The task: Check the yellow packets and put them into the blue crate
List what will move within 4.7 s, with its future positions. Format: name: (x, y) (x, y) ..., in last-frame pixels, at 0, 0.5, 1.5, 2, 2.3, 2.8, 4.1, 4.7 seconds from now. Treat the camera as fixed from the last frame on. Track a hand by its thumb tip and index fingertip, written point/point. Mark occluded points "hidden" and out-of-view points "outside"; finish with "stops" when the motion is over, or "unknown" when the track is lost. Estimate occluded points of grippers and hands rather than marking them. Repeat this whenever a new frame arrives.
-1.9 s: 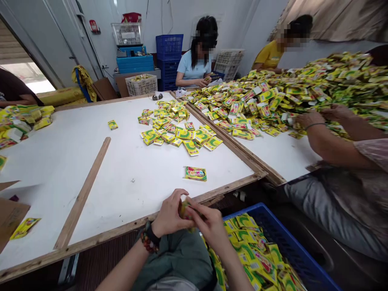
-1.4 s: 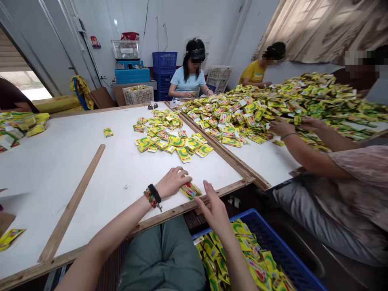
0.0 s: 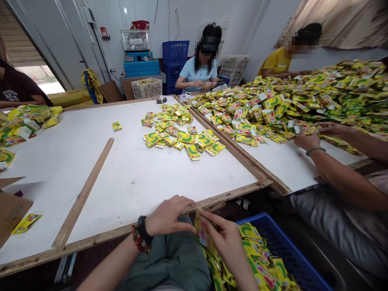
yellow packet: (151, 137) (152, 134) (173, 208) (172, 209) (173, 210) (172, 213) hidden hidden
left hand: (187, 211)/(191, 197) (163, 146)/(161, 142) (184, 209)/(171, 197) (186, 213)/(175, 196) (184, 214)/(176, 197) (183, 219)/(181, 208) (181, 209)/(168, 189) (183, 213)/(174, 195)
right hand: (202, 217)/(197, 210) (223, 219)/(220, 209) (181, 196)/(174, 193) (175, 206)/(173, 195) (175, 202)/(173, 193) (178, 216)/(172, 201) (179, 198)/(178, 187) (172, 201)/(170, 192)

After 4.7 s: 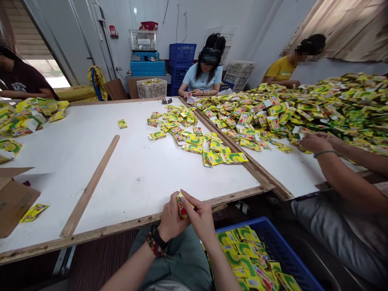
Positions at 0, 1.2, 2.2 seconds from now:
yellow packet: hidden (204, 181) (185, 201)
left hand: (189, 212)/(181, 194) (192, 202)/(180, 180) (193, 205)/(186, 195)
right hand: (181, 199)/(178, 191) (203, 180)/(198, 175) (185, 195)/(182, 189)

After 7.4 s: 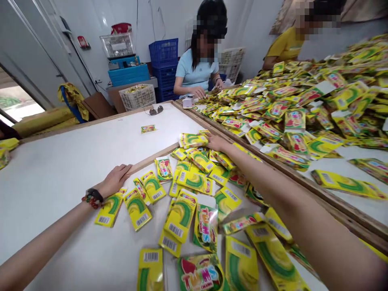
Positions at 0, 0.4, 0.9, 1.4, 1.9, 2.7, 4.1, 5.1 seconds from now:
wooden stick: (144, 163) (90, 226) (94, 164) (130, 156) (60, 196) outside hidden hidden
yellow packet: (148, 129) (148, 129) (148, 129) (188, 148) hidden hidden hidden hidden
bunch of yellow packets: (195, 198) (178, 259) hidden hidden hidden hidden hidden hidden
left hand: (129, 174)/(133, 167) (80, 240)/(91, 220) (79, 183)/(83, 175) (115, 162)/(120, 157) (31, 220)/(43, 207) outside unknown

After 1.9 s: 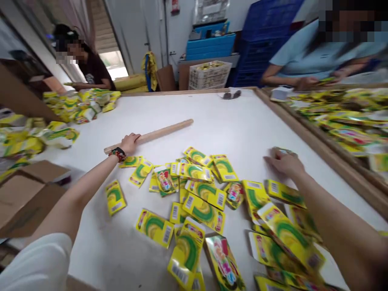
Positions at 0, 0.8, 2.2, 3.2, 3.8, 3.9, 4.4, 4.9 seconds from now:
wooden stick: (150, 136) (135, 190) (114, 267) stops
yellow packet: (115, 197) (115, 197) (115, 197) (115, 197) (174, 279) (192, 290) outside outside
left hand: (137, 142)/(140, 138) (127, 200)/(130, 190) outside outside outside outside outside outside

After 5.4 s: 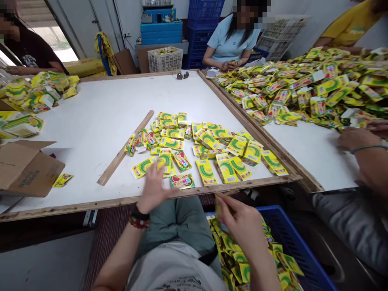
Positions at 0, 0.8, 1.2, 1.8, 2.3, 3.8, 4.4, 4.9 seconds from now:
yellow packet: (143, 167) (179, 187) (186, 191) (185, 189) hidden hidden hidden hidden
yellow packet: (166, 162) (166, 162) (166, 162) (166, 162) (167, 158) (185, 188) hidden hidden
yellow packet: hidden hidden hidden hidden hidden (167, 163) (170, 163) (167, 180)
left hand: (176, 187)/(167, 165) (186, 186)/(169, 169) (191, 194)/(184, 183) (190, 189)/(183, 180) (178, 168)/(169, 156) (192, 192)/(182, 179) (177, 160)/(166, 152) (164, 181)/(171, 160)
right hand: (215, 198)/(210, 189) (187, 190)/(179, 178) (183, 187)/(180, 178) (179, 191)/(177, 176) (229, 209)/(228, 200) (183, 185)/(178, 176) (238, 203)/(237, 195) (185, 183)/(184, 167)

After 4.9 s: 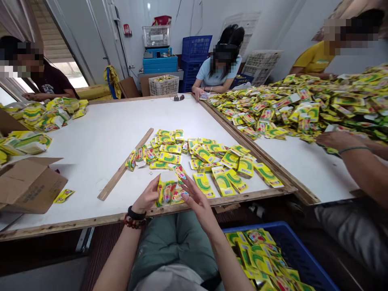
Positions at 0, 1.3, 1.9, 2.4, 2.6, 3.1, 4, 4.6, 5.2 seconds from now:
yellow packet: (166, 193) (183, 199) (180, 195) hidden hidden hidden hidden hidden hidden
yellow packet: (141, 155) (141, 155) (141, 155) (141, 156) (143, 157) (174, 194) (177, 201) (179, 200) hidden
left hand: (163, 194)/(170, 174) (190, 205)/(182, 191) (190, 203)/(183, 190) (142, 160)/(149, 150) (141, 157)/(148, 155) (183, 202)/(172, 182) (187, 208)/(175, 190) (186, 206)/(183, 197) (136, 164)/(135, 163)
right hand: (183, 196)/(182, 181) (181, 194)/(178, 183) (177, 202)/(170, 189) (217, 221)/(213, 212) (195, 216)/(190, 205) (177, 195)/(172, 187) (175, 209)/(172, 196) (177, 205)/(169, 193) (199, 218)/(197, 204)

